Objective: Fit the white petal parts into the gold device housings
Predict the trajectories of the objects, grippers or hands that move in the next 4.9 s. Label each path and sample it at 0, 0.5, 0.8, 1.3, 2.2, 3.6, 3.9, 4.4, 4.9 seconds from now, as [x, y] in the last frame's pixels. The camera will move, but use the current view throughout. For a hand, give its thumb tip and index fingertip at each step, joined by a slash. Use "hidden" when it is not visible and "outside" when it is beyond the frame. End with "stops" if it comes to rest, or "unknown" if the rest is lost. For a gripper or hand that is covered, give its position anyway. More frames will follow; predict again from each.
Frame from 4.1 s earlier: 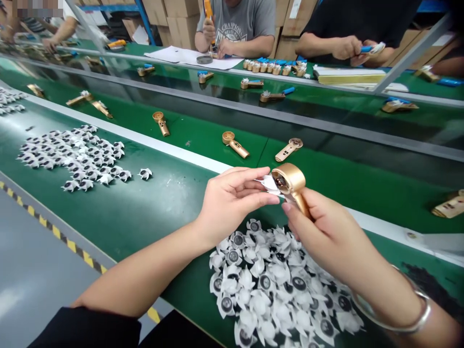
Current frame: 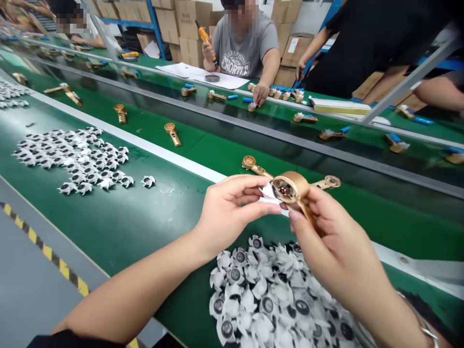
gold device housing: [293, 192] [290, 202] [285, 204] [363, 198] [245, 160] stops
white petal part: [269, 193] [266, 201] [267, 202] [349, 197] hidden hidden hidden hidden hidden
white petal part: hidden hidden hidden [225, 247] [259, 227] [307, 259] [335, 288] [331, 282] [257, 205]
left hand: [284, 215]/[272, 185] [277, 215]/[280, 192] [283, 219]/[278, 193] [220, 245]/[248, 227] [264, 240]/[262, 218] [309, 275]/[313, 250] [349, 320]/[339, 274] [348, 311]/[338, 268] [268, 216]/[256, 195]
right hand: [289, 211]/[282, 192] [286, 222]/[276, 197] [289, 231]/[284, 194] [343, 204]/[355, 190] [384, 318]/[370, 309] [382, 308]/[379, 310] [374, 305]/[371, 307] [345, 289]/[340, 286] [250, 158]/[249, 142]

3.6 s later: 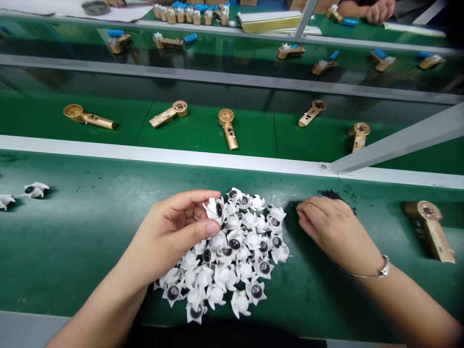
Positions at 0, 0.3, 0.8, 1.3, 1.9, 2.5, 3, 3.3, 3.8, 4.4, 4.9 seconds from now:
gold device housing: [169, 114] [169, 114] [169, 114] [169, 114] [161, 180] [160, 213] [221, 140] [106, 128] stops
white petal part: [215, 210] [235, 228] [224, 226] [119, 175] [107, 190] [145, 203] hidden hidden hidden hidden hidden
white petal part: hidden hidden hidden hidden hidden hidden hidden [177, 215] [176, 198] [223, 224] [223, 225]
left hand: [217, 224]/[220, 198] [244, 253]/[240, 212] [237, 248]/[232, 208] [139, 184]/[127, 161] [132, 206]/[116, 180] [165, 226]/[151, 194] [168, 211]/[170, 188] [176, 219]/[177, 210] [180, 205]/[177, 193] [233, 242]/[228, 219] [221, 237]/[222, 235]
right hand: [301, 215]/[300, 217] [272, 226]/[266, 230] [245, 224]/[236, 225] [152, 115]/[144, 93] [159, 186]/[159, 145] [185, 211]/[162, 169] [211, 140]/[210, 126] [283, 159]/[281, 154] [304, 221]/[298, 216] [248, 219]/[246, 230] [235, 222]/[229, 228]

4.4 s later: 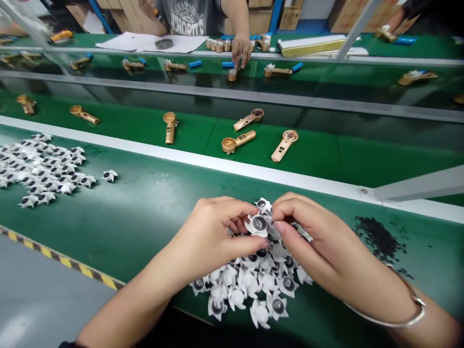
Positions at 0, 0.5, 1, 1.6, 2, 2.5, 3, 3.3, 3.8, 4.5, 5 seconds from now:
gold device housing: [249, 119] [249, 119] [249, 119] [223, 111] [206, 203] [195, 220] [261, 166] [293, 155] [186, 135] stops
white petal part: [257, 225] [257, 226] [236, 205] [208, 179] [230, 199] [223, 209] [257, 159] hidden hidden hidden hidden
white petal part: hidden hidden hidden hidden hidden hidden hidden [223, 205] [217, 190] [263, 227] [258, 223]
left hand: [266, 243]/[262, 222] [254, 237]/[255, 235] [237, 212]/[236, 214] [217, 189]/[211, 180] [232, 211]/[231, 197] [228, 219]/[213, 225] [211, 211]/[213, 171] [222, 225]/[228, 203] [224, 199]/[217, 186] [272, 255]/[272, 218] [266, 247]/[268, 211]
right hand: [284, 224]/[282, 233] [270, 225]/[265, 229] [254, 209]/[236, 199] [236, 122]/[230, 98] [259, 208]/[245, 170] [253, 218]/[228, 185] [265, 169]/[260, 141] [306, 162]/[309, 148] [333, 243]/[326, 236] [281, 228]/[276, 232] [271, 224]/[265, 224]

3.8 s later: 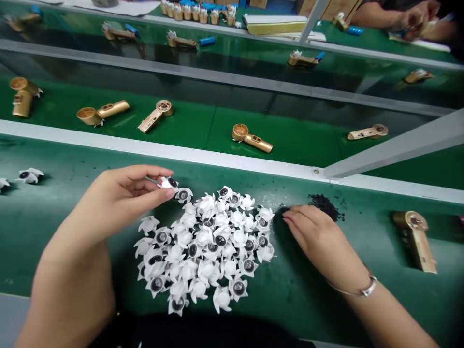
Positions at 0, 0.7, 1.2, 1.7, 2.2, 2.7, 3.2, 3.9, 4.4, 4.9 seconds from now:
gold device housing: [155, 115] [155, 115] [155, 115] [155, 115] [111, 110] [180, 177] [177, 179] [186, 191] [218, 123] [218, 123]
white petal part: [168, 184] [207, 220] [202, 217] [110, 167] [59, 161] [137, 179] [150, 186] hidden hidden hidden
white petal part: hidden hidden hidden hidden hidden hidden hidden hidden [183, 194] [187, 185]
left hand: [175, 193]/[170, 178] [211, 251]/[218, 210] [208, 242]/[212, 202] [109, 178]/[116, 153] [45, 162]/[71, 157] [147, 193]/[137, 159] [159, 200]/[151, 169] [154, 198]/[174, 159] [180, 199]/[191, 187] [191, 192]/[189, 182]
right hand: [288, 221]/[283, 216] [227, 218]/[221, 224] [219, 215]/[212, 217] [146, 115]/[136, 99] [114, 114]/[103, 84] [177, 184]/[161, 142] [186, 192]/[157, 156] [203, 188]/[170, 169] [276, 166]/[275, 157] [289, 220]/[284, 215]

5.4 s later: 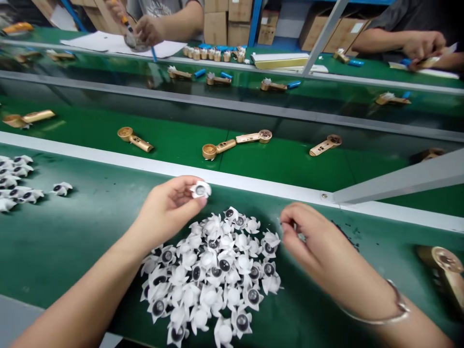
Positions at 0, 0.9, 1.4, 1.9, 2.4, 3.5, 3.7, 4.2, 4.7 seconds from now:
gold device housing: [254, 137] [254, 137] [254, 137] [254, 137] [260, 165] [264, 195] [267, 174] [229, 156] [229, 156]
white petal part: [201, 190] [251, 196] [251, 195] [206, 136] [212, 151] [233, 192] [252, 169] hidden hidden
white petal part: hidden hidden hidden hidden hidden hidden [121, 252] [162, 226] [164, 217]
left hand: [209, 199]/[206, 190] [261, 212]/[263, 197] [261, 212]/[263, 196] [216, 148]/[217, 131] [220, 169]/[228, 141] [247, 220]/[248, 179] [202, 217]/[213, 156] [161, 238]/[174, 222] [172, 225]/[175, 212]
right hand: [287, 226]/[287, 234] [267, 204]/[262, 209] [266, 205]/[258, 204] [225, 133]/[227, 114] [239, 177]/[248, 141] [249, 209]/[251, 176] [257, 185]/[262, 161] [301, 219]/[297, 216] [299, 238]/[295, 237]

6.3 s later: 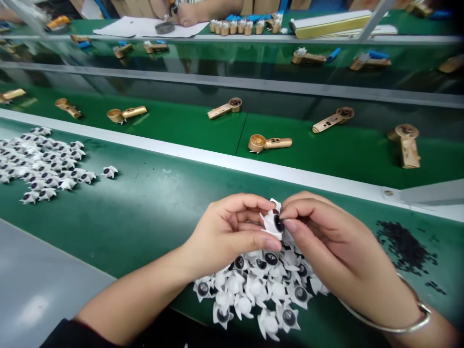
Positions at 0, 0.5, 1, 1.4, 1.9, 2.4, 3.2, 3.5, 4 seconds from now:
gold device housing: [225, 108] [225, 108] [199, 105] [248, 145] [274, 208] [263, 212] [292, 149] stops
white petal part: [273, 223] [240, 203] [152, 144] [89, 153] [189, 225] [193, 227] hidden hidden hidden
white petal part: hidden hidden hidden hidden hidden hidden [231, 210] [225, 188] [252, 207]
left hand: [282, 252]/[276, 210] [266, 225]/[255, 198] [205, 162]/[199, 153] [203, 178]/[189, 151] [251, 227]/[248, 192] [252, 231]/[252, 184] [239, 211]/[232, 213] [231, 196]/[221, 193] [262, 222]/[253, 200]
right hand: [289, 222]/[282, 228] [282, 227]/[262, 220] [201, 105]/[203, 91] [237, 161]/[245, 121] [268, 224]/[262, 178] [262, 223]/[243, 193] [365, 236]/[358, 232] [351, 242]/[343, 236] [349, 234]/[345, 237]

